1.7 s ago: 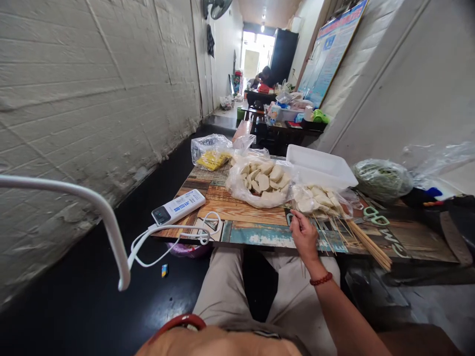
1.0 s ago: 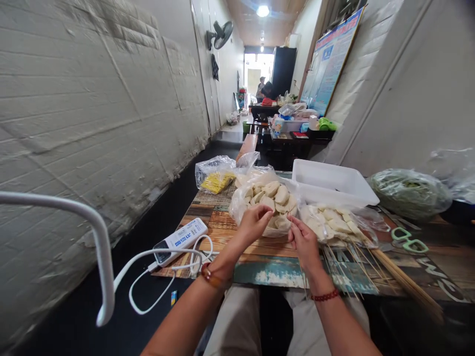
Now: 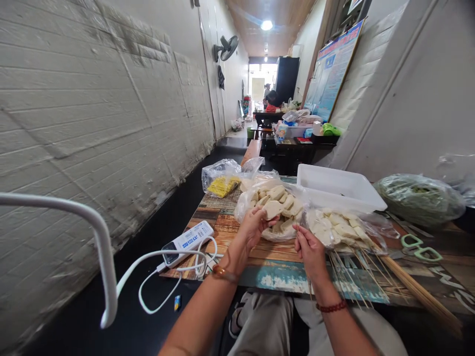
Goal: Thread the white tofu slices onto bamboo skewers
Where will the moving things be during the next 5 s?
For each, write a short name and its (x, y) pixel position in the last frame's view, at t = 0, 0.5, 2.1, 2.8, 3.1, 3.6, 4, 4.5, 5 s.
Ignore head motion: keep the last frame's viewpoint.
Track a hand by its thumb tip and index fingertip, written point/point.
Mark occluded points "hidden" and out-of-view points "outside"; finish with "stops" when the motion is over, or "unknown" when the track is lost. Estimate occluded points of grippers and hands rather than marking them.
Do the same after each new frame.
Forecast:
bamboo skewer: (305, 262) (297, 294) (287, 262) (290, 258) (290, 261) (290, 265) (291, 275) (296, 281) (293, 279)
white tofu slice: (273, 209) (278, 243) (275, 231) (278, 232) (280, 238) (277, 237) (283, 250) (290, 258) (287, 255)
left hand: (271, 210)/(272, 210) (277, 245)/(279, 233) (273, 228)/(279, 227) (281, 233)/(280, 226) (285, 240)/(281, 231) (273, 235)/(281, 234) (280, 244)/(285, 241) (289, 252)/(293, 251) (282, 248)/(288, 244)
right hand: (297, 232)/(292, 226) (296, 293)/(288, 271) (287, 267)/(282, 249) (290, 264)/(283, 249) unknown

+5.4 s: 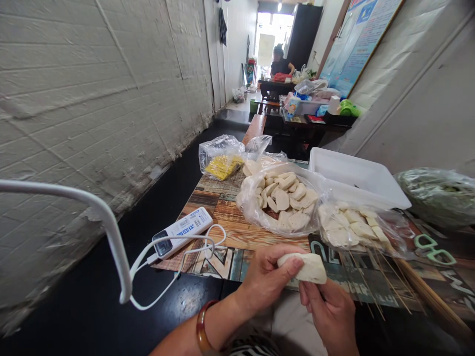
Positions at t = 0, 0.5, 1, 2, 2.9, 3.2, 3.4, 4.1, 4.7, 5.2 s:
bamboo skewer: (307, 292) (306, 295) (310, 309) (307, 319) (299, 300) (311, 283) (310, 277) (311, 277) (311, 302) (311, 305)
white tofu slice: (304, 268) (303, 271) (304, 269) (295, 268) (290, 255) (302, 237) (303, 235) (303, 236) (301, 256) (300, 257)
white tofu slice: hidden hidden hidden hidden hidden hidden hidden (284, 182) (288, 223) (294, 228)
left hand: (306, 262)/(318, 259) (306, 264)/(321, 270) (302, 274)/(298, 250) (288, 258)/(288, 244) (297, 252)/(298, 253) (285, 211)/(285, 208) (286, 193)/(288, 189) (288, 186)/(283, 185) (294, 224)/(288, 216) (300, 230)/(299, 223)
right hand: (304, 278)/(305, 307) (303, 279)/(303, 310) (301, 281)/(300, 305) (292, 279)/(288, 293) (290, 277)/(281, 273) (305, 256)/(294, 251) (306, 252)/(295, 249) (307, 253)/(296, 249) (305, 280)/(294, 273) (303, 284)/(293, 273)

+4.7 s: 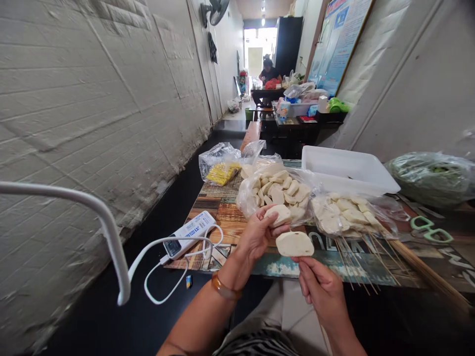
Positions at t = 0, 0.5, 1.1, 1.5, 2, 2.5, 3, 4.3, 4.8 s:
bamboo skewer: (306, 283) (306, 286) (304, 284) (304, 283) (302, 280) (301, 285) (307, 296) (307, 298) (294, 292)
white tofu slice: (295, 244) (294, 245) (292, 245) (291, 245) (292, 248) (294, 259) (306, 276) (306, 278) (287, 268)
white tofu slice: (278, 215) (282, 218) (282, 220) (282, 224) (283, 228) (285, 236) (295, 258) (295, 259) (279, 246)
left hand: (281, 213)/(279, 209) (286, 217)/(288, 214) (286, 220)/(284, 213) (288, 225)/(285, 218) (288, 230)/(286, 222) (282, 232)/(293, 232) (294, 259)/(304, 248) (297, 261)/(305, 255) (280, 243)/(286, 236)
right hand: (298, 263)/(291, 260) (297, 267)/(290, 261) (296, 266)/(287, 262) (296, 263)/(288, 260) (295, 262)/(288, 263) (296, 274)/(290, 281) (301, 286)/(300, 305) (302, 284)/(305, 313) (290, 281)/(286, 294)

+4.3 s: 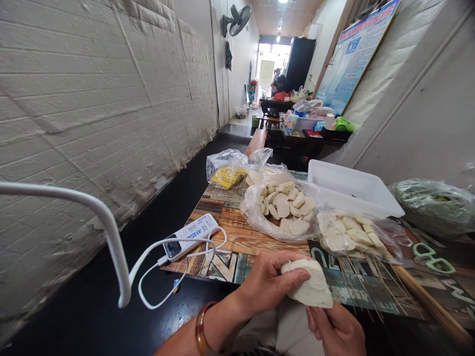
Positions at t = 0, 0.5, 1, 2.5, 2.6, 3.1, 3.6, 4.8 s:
bamboo skewer: (315, 317) (299, 309) (299, 296) (319, 283) (318, 280) (317, 278) stops
white tofu slice: (313, 296) (292, 283) (292, 271) (315, 249) stops
white tofu slice: (306, 274) (288, 259) (288, 249) (313, 232) stops
left hand: (312, 277)/(318, 271) (293, 256)/(296, 249) (294, 247)/(295, 242) (275, 223)/(280, 222) (274, 216)/(278, 216) (275, 211)/(274, 213) (282, 208)/(283, 199) (292, 199)/(287, 198)
right hand: (310, 302)/(311, 334) (296, 297)/(290, 311) (296, 281)/(292, 299) (314, 260)/(308, 262) stops

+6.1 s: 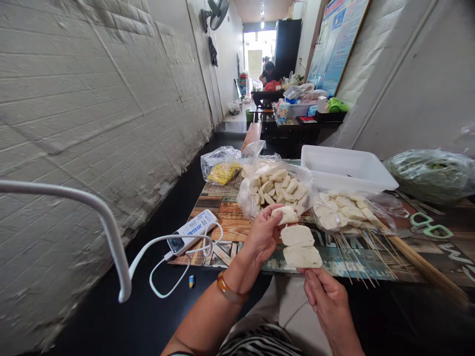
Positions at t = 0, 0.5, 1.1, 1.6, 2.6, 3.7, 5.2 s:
bamboo skewer: (310, 287) (305, 285) (305, 282) (303, 279) (301, 276) (299, 279) (299, 282)
white tofu slice: (297, 235) (292, 237) (291, 236) (293, 235) (293, 237) (292, 242) (295, 247)
white tofu slice: (286, 215) (283, 215) (284, 215) (286, 217) (286, 220) (281, 223) (284, 228)
left hand: (287, 211)/(285, 207) (285, 212)/(283, 207) (285, 213)/(282, 208) (288, 216)/(284, 212) (288, 215)/(291, 214) (292, 223)/(284, 215) (294, 226)/(287, 220)
right hand: (305, 272)/(297, 275) (300, 271)/(293, 275) (300, 270)/(293, 273) (298, 266)/(291, 271) (298, 269)/(295, 285) (297, 285)/(290, 278) (294, 276)/(297, 302)

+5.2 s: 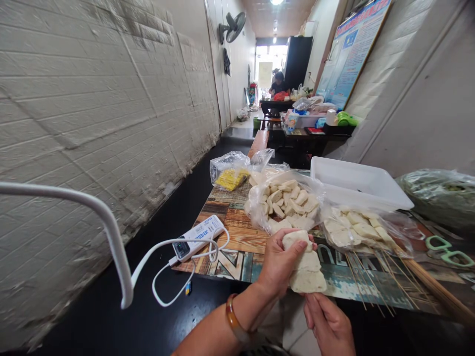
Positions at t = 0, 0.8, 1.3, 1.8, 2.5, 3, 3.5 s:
bamboo skewer: (311, 302) (309, 297) (350, 295) (453, 294) (401, 261) (380, 244) (388, 250)
white tofu slice: (308, 282) (303, 275) (344, 271) (437, 269) (387, 244) (367, 225) (374, 232)
white tofu slice: (307, 262) (300, 254) (339, 246) (425, 243) (372, 227) (359, 212) (364, 218)
white tofu slice: (297, 241) (291, 233) (334, 225) (415, 221) (361, 214) (350, 203) (357, 207)
left hand: (311, 241)/(302, 234) (303, 235)/(292, 222) (310, 224)/(314, 220) (339, 223)/(346, 215) (337, 208)/(343, 212) (342, 210)/(347, 215) (337, 210)/(344, 211)
right hand: (307, 295)/(308, 324) (306, 298)/(296, 291) (351, 293)/(333, 287) (453, 302)/(426, 287) (409, 260)/(390, 265) (380, 241)/(370, 248) (387, 246)/(395, 264)

